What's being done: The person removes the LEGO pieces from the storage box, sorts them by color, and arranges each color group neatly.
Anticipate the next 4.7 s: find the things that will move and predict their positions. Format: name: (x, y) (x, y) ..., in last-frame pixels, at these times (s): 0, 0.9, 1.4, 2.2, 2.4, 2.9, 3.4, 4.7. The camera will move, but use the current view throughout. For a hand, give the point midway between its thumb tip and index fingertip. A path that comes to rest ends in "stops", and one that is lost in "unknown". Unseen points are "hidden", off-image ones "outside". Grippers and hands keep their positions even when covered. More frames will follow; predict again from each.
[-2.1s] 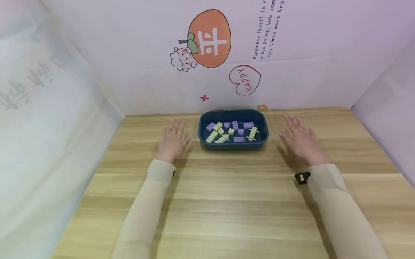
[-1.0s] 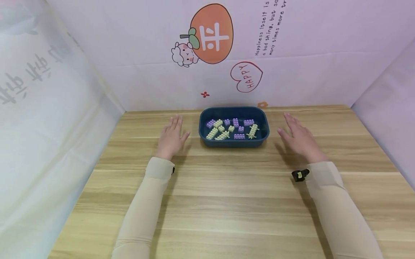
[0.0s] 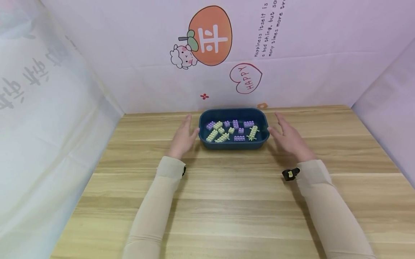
left hand: (199, 120) (205, 124) (205, 125) (205, 127) (205, 130) stops
right hand: (276, 119) (269, 121) (271, 123) (269, 126) (269, 127) (271, 130) (270, 130) (256, 116)

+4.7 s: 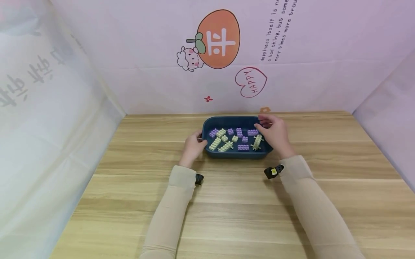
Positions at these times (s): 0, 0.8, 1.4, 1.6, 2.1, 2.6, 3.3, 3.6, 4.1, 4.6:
right hand: (261, 120) (240, 123) (230, 130) (228, 133) (227, 137) (227, 138) (228, 138) stops

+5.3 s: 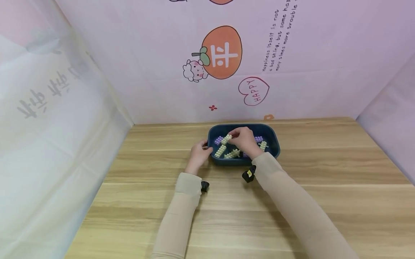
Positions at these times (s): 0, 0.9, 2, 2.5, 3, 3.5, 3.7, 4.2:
small square pale yellow brick: (229, 137) (228, 149) (219, 173) (217, 179) stops
right hand: (232, 138) (230, 151) (222, 174) (221, 180) (221, 182) stops

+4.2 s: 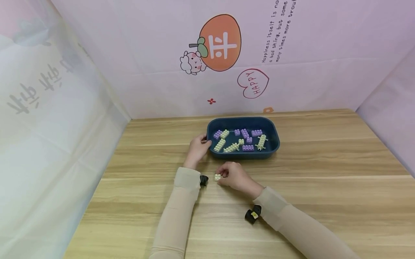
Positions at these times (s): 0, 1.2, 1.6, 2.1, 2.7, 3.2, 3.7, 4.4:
right hand: (221, 179) (221, 169) (223, 157) (229, 142) (236, 136) (241, 136) (243, 138) (244, 140)

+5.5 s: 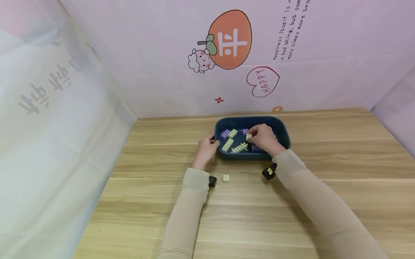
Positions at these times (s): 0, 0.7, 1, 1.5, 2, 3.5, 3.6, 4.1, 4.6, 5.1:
small square pale yellow brick: (249, 137) (246, 138) (246, 139) (246, 145) (245, 151) (240, 175) (240, 175) (238, 177) stops
right hand: (252, 137) (249, 138) (248, 139) (248, 146) (247, 152) (242, 175) (242, 175) (241, 178) stops

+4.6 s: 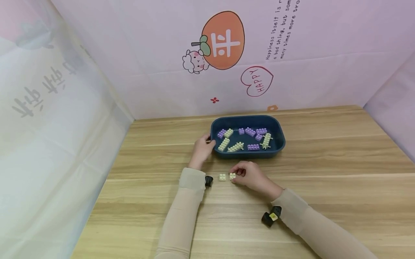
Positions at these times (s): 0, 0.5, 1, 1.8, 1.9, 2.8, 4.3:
right hand: (235, 177) (234, 177) (236, 173) (236, 166) (235, 164) (232, 151) (233, 130)

